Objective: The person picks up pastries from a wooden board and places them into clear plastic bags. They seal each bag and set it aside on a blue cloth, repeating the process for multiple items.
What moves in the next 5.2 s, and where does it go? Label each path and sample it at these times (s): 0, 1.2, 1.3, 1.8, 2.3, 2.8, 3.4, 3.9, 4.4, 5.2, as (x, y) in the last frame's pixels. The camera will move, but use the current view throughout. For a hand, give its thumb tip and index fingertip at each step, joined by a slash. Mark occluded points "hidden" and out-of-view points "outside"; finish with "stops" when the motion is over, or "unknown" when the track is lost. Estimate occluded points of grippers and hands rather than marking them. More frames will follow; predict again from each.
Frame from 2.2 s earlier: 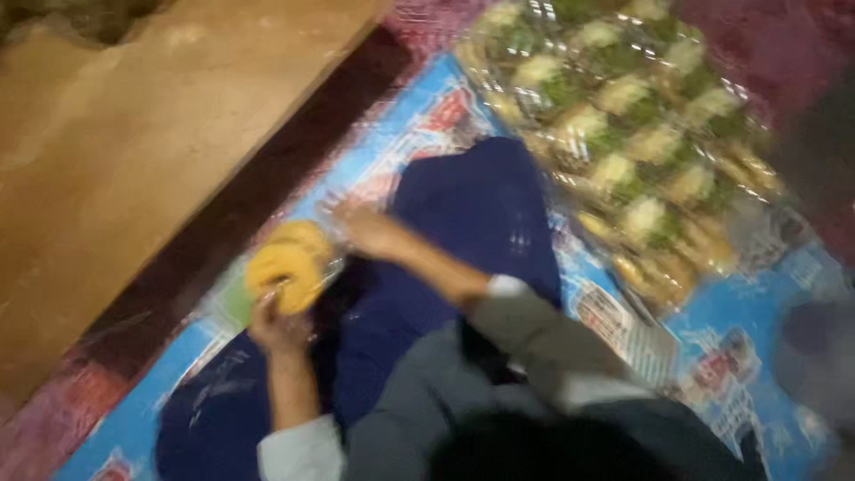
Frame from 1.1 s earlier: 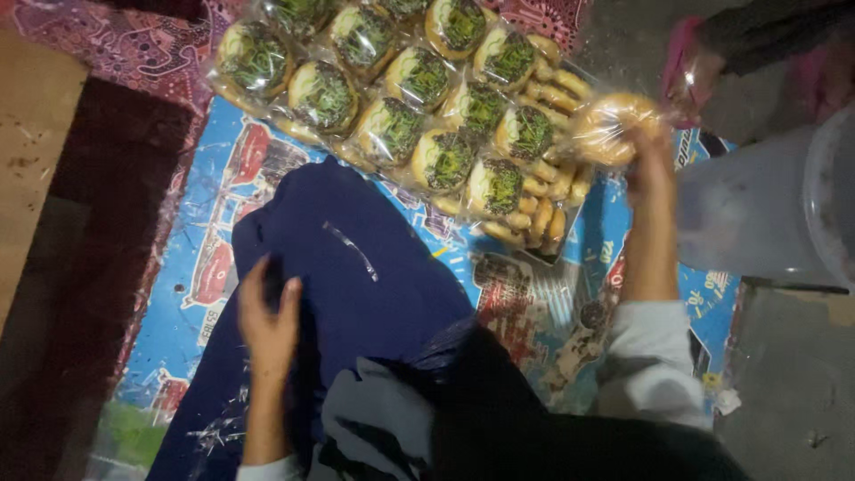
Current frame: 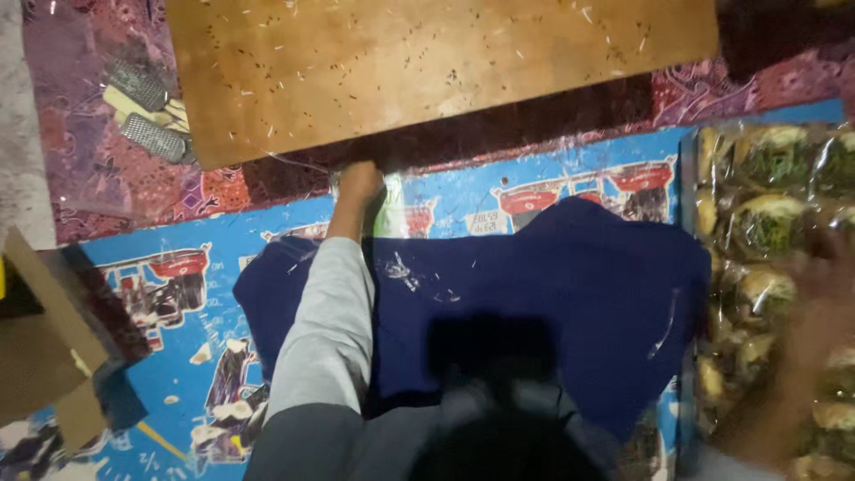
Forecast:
chocolate and cheese donut: hidden hidden hidden outside outside outside (291, 116) (256, 173) (204, 360) (240, 332)
clear plastic bag with green logo: (385, 200) (347, 202) (357, 187) (378, 142) (333, 76) (335, 92) (305, 108) (302, 168) (247, 323) (264, 312)
left hand: (376, 169)/(373, 170) (335, 197)/(299, 168) (328, 187)/(307, 162) (346, 146)/(329, 114) (272, 68)/(297, 53) (275, 95)/(305, 72) (290, 117)/(301, 78) (358, 214)/(343, 204) (233, 319)/(239, 310) (247, 330)/(244, 317)

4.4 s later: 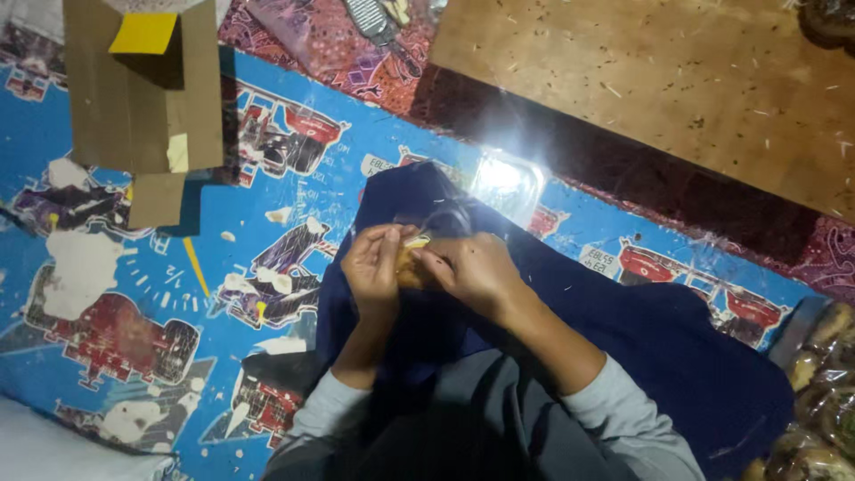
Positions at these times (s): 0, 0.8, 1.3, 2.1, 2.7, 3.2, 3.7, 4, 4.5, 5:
chocolate and cheese donut: (412, 261) (432, 254) (427, 255) (430, 251) (574, 233) (587, 243) stops
chocolate and cheese donut: (841, 27) (841, 27) (841, 27) (841, 27) (841, 27) (841, 27) (841, 27) (841, 27) (833, 40) (711, 147)
clear plastic bag with green logo: (422, 247) (434, 246) (429, 244) (428, 248) (573, 234) (587, 243) stops
clear plastic bag with green logo: hidden hidden hidden hidden hidden (502, 180) (624, 192) (658, 189) (633, 107) (596, 109)
left hand: (394, 235)/(401, 230) (403, 252)/(405, 239) (406, 253)/(408, 240) (393, 253)/(398, 265) (440, 141)/(419, 128) (487, 180)/(487, 176) (608, 200)/(618, 190) (641, 148)/(641, 123) (587, 50)/(618, 63) (557, 70)/(591, 63)
right hand: (425, 253)/(425, 244) (476, 251)/(476, 230) (490, 252)/(490, 226) (463, 239)/(469, 248) (597, 218)/(610, 204) (514, 183)/(514, 176) (615, 204)/(632, 170) (630, 200)/(645, 160) (811, 99)/outside (691, 186)/(739, 127)

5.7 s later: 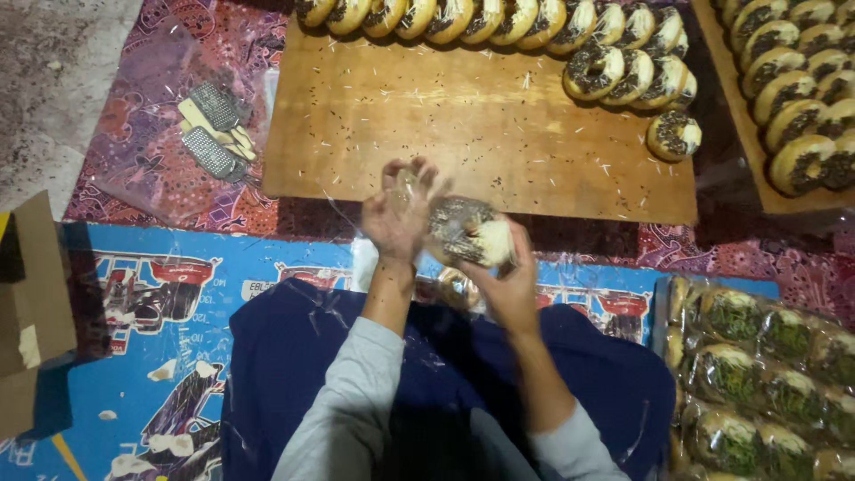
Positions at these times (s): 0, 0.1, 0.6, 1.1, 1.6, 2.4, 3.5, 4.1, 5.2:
chocolate and cheese donut: (469, 232) (449, 234) (443, 262) (439, 257) (451, 262) (433, 251) (322, 336) hidden (281, 382)
clear plastic bag with green logo: (417, 200) (425, 207) (418, 217) (413, 223) (405, 220) (415, 238) (336, 330) (301, 374) (295, 366)
left hand: (376, 194)/(394, 160) (384, 204)/(402, 164) (389, 201)/(393, 181) (358, 208)/(369, 190) (357, 207)/(373, 199) (367, 217)/(388, 200) (313, 330)/(317, 319) (294, 350)/(298, 336) (276, 352)/(265, 341)
right hand: (461, 266)/(490, 216) (447, 267)/(478, 219) (437, 284)/(465, 237) (433, 282)/(469, 239) (453, 292)/(475, 239) (426, 277)/(453, 229) (353, 332)/(358, 313) (291, 358)/(265, 343) (339, 329)/(337, 322)

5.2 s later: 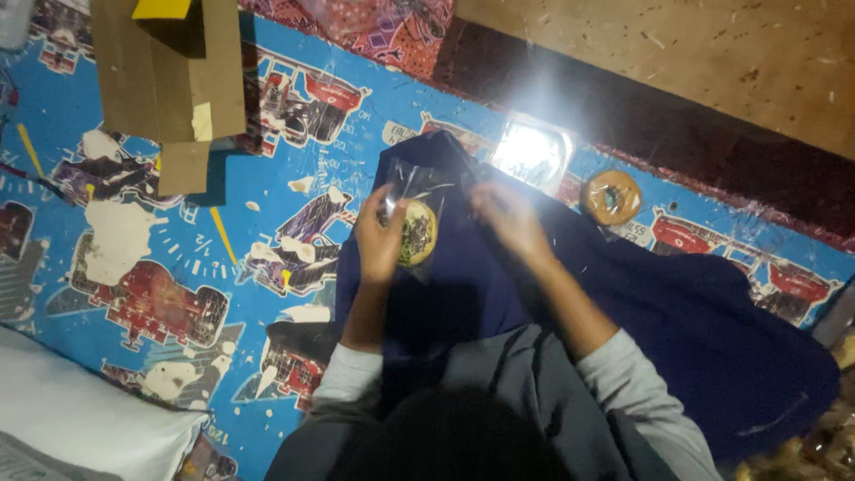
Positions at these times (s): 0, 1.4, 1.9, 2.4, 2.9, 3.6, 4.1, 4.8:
chocolate and cheese donut: (611, 198) (611, 198) (611, 198) (611, 198) (666, 239) (763, 310) outside (713, 323)
chocolate and cheese donut: (414, 232) (437, 241) (438, 180) (476, 192) (628, 200) (757, 321) outside (722, 326)
clear plastic bag with green logo: (611, 198) (611, 198) (611, 198) (611, 198) (666, 239) (763, 310) outside (713, 323)
clear plastic bag with green logo: (415, 220) (436, 236) (438, 180) (476, 192) (628, 200) (758, 318) outside (722, 326)
left hand: (402, 199)/(391, 184) (397, 192)/(403, 193) (387, 196)/(390, 197) (455, 209)/(454, 221) (625, 170)/(600, 165) (656, 221)/(648, 217) (636, 191)/(622, 197) (729, 306)/(729, 269)
right hand: (472, 199)/(468, 191) (524, 176)/(523, 170) (487, 183)/(487, 190) (520, 186)/(530, 175) (647, 201)/(661, 206) (780, 339)/(783, 310) outside (778, 364)/(771, 333)

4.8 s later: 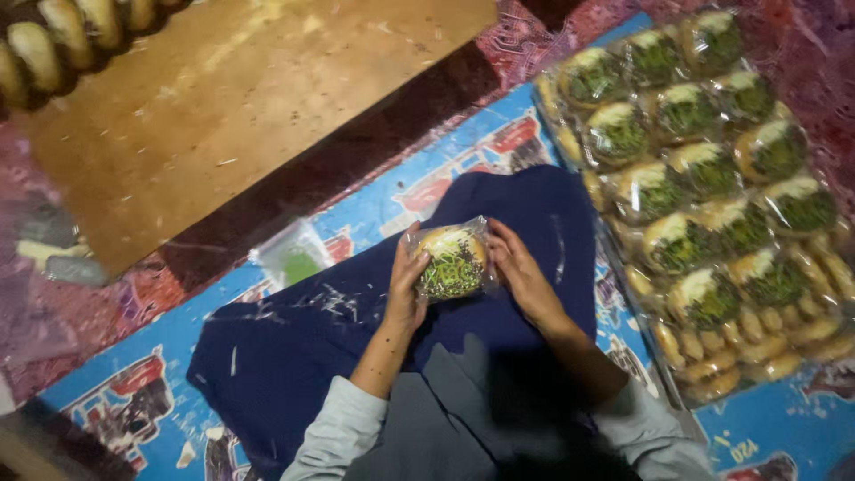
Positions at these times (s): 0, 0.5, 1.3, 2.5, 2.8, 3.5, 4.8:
chocolate and cheese donut: (452, 261) (370, 253) (369, 243) (808, 268) hidden hidden hidden
chocolate and cheese donut: (452, 261) (374, 251) (376, 242) (807, 268) hidden hidden hidden
clear plastic bag with green logo: (452, 261) (370, 253) (369, 243) (808, 268) hidden hidden hidden
clear plastic bag with green logo: (452, 261) (374, 251) (376, 242) (807, 268) hidden hidden hidden
clear plastic bag with green logo: hidden hidden hidden (278, 254) (285, 260) (239, 221) (182, 87)
left hand: (426, 255)/(419, 223) (345, 251)/(350, 223) (336, 242)/(348, 225) (257, 251)/(259, 246) (262, 258)/(260, 251) (230, 211)/(176, 181) (144, 105)/(168, 77)
right hand: (500, 247)/(491, 224) (406, 231)/(405, 204) (374, 221)/(375, 203) (849, 279)/outside (807, 231)/(813, 218) (288, 210)/(275, 192) (278, 30)/outside

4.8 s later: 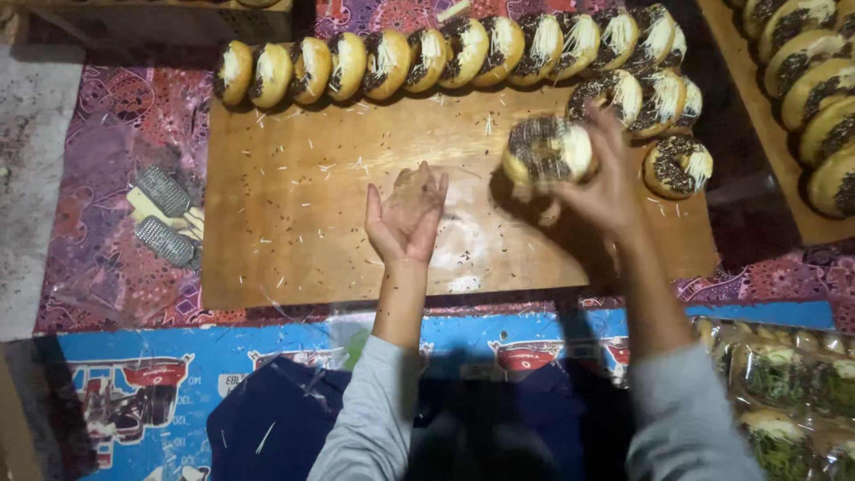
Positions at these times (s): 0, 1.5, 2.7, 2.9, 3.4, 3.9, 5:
chocolate and cheese donut: (549, 152) outside outside outside (403, 356) (456, 354) (456, 354)
clear plastic bag with green logo: (422, 200) outside outside outside (399, 358) (456, 354) (456, 354)
clear plastic bag with green logo: hidden hidden hidden hidden (371, 323) (369, 307) (434, 245)
left hand: (368, 185)/(403, 173) (232, 471)/(242, 453) (216, 455)/(231, 441) outside (364, 331)/(356, 318) (372, 323)/(356, 305) (385, 223)/(402, 221)
right hand: (537, 197)/(570, 122) outside (273, 429)/(271, 424) (283, 428)/(288, 427) (433, 315)/(434, 310) (385, 309)/(388, 297) (590, 164)/(621, 106)

